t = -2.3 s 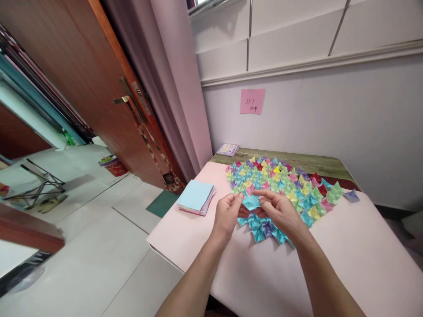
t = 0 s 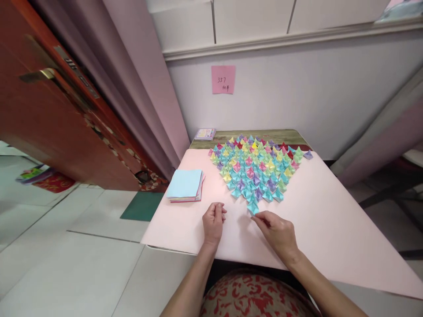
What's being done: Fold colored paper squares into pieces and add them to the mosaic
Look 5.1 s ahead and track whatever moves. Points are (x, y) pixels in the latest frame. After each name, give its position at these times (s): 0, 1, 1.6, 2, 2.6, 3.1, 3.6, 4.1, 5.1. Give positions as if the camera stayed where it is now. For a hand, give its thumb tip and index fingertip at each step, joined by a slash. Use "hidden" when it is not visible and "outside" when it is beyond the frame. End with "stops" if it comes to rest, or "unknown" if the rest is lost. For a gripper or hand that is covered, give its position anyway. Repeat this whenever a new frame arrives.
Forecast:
folded light blue origami piece: (253, 208) (242, 203) stops
light blue paper square: (185, 183) (185, 183) (185, 183) (185, 181) (185, 180) (185, 166) (252, 204) (244, 212) (234, 237)
left hand: (220, 205)/(225, 207) (220, 205)/(224, 208) (220, 202)/(221, 202) (201, 190)/(189, 183) (192, 187)/(191, 189) (185, 184)/(188, 179) (235, 223)/(249, 217) (234, 212)/(233, 208) (229, 237)/(225, 226)
right hand: (255, 217)/(256, 219) (244, 207)/(244, 209) (246, 224)/(248, 232) (247, 226)/(248, 233) (249, 225)/(250, 234) (249, 225)/(248, 230) (266, 208)/(259, 199) (261, 213)/(255, 200) (249, 240)/(246, 223)

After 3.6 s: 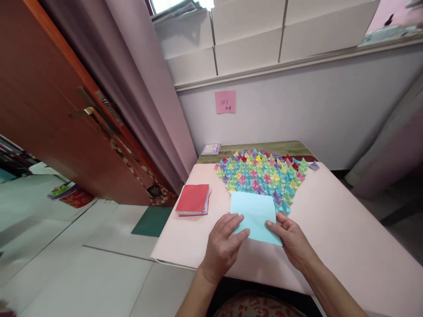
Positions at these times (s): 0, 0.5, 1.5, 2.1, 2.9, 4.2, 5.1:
light blue paper square: (254, 217) (247, 225) (240, 249) (256, 205) (274, 170) (233, 182) (254, 173)
left hand: (238, 236)/(250, 229) (237, 224)/(237, 221) (233, 250)/(230, 239) (252, 219)/(254, 210) (232, 182)/(235, 188) (233, 181)/(234, 181) (256, 195)/(249, 183)
right hand: (268, 221)/(262, 211) (262, 225)/(257, 213) (253, 254)/(251, 237) (270, 207)/(265, 206) (287, 176)/(286, 178) (262, 192)/(261, 181) (267, 192)/(258, 180)

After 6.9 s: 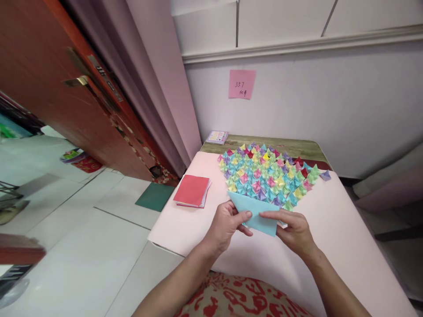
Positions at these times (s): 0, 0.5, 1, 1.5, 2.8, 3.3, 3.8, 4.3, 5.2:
light blue paper square: (255, 214) (254, 209) (250, 204) (251, 195) (261, 213) (258, 212) (255, 211) (255, 213) (255, 218)
left hand: (255, 212)/(253, 208) (247, 204)/(244, 197) (246, 205)/(238, 194) (253, 208)/(240, 193) (258, 215)/(258, 221) (258, 217)/(258, 222) (252, 213)/(252, 217) (254, 215)/(254, 218) (256, 220)/(257, 224)
right hand: (271, 220)/(261, 218) (265, 218)/(260, 216) (267, 219)/(256, 210) (262, 211)/(265, 209) (260, 218)/(262, 206) (258, 218)/(260, 211) (255, 223)/(258, 203) (255, 220)/(253, 203) (257, 225)/(255, 214)

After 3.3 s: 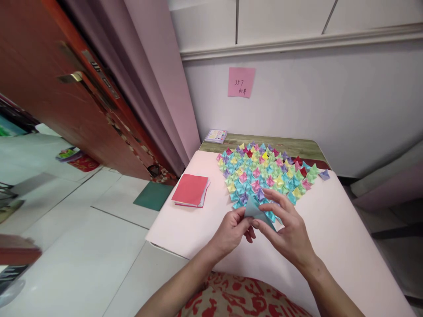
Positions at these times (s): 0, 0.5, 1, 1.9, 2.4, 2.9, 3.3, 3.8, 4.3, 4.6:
light blue paper square: (257, 212) (254, 211) (255, 213) (255, 218) (251, 212) (252, 214) (251, 221) (248, 208) stops
left hand: (257, 218)/(257, 222) (251, 213)/(251, 217) (253, 215)/(254, 218) (256, 221)/(257, 225) (247, 213)/(248, 214) (245, 228)/(248, 218) (247, 227)/(253, 226) (254, 218)/(254, 215) (254, 213)/(253, 207) (253, 211)/(254, 206)
right hand: (257, 219)/(259, 212) (255, 223)/(258, 203) (254, 221)/(252, 203) (256, 225)/(254, 215) (257, 226)/(257, 221) (254, 225)/(251, 225) (254, 225)/(253, 217) (253, 212)/(256, 220) (259, 211)/(260, 196) (261, 214)/(259, 210)

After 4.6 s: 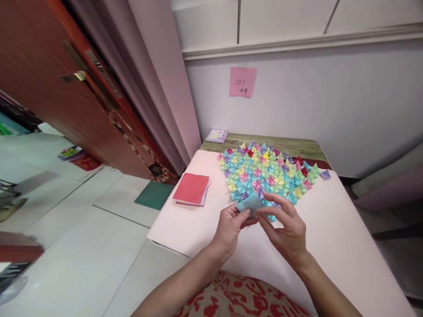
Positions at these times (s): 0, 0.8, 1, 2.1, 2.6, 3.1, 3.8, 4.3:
left hand: (254, 209)/(255, 205) (250, 207)/(256, 208) (249, 206)/(256, 206) (254, 209)/(249, 201) (257, 215)/(253, 209) (255, 211)/(251, 213) (250, 205)/(249, 206) (255, 212)/(248, 207)

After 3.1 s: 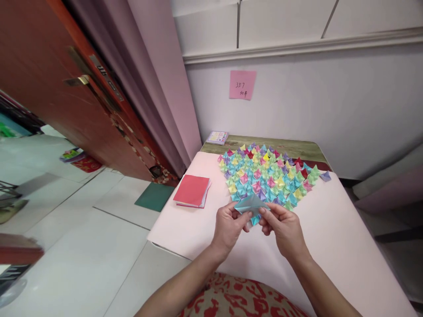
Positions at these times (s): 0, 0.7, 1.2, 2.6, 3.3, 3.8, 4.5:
light blue paper square: (251, 204) (252, 204) (252, 211) (255, 214) (250, 213) (246, 213) (247, 211)
left hand: (255, 213)/(251, 215) (250, 207)/(248, 208) (255, 213)/(248, 208) (251, 207)/(252, 212) (254, 218)/(256, 216) (249, 217)/(253, 217) (245, 213)/(247, 218)
right hand: (260, 208)/(259, 207) (260, 210)/(261, 210) (255, 213)/(256, 202) (258, 206)/(257, 210) (259, 207)/(257, 207) (256, 210)/(255, 211) (251, 213)/(252, 205)

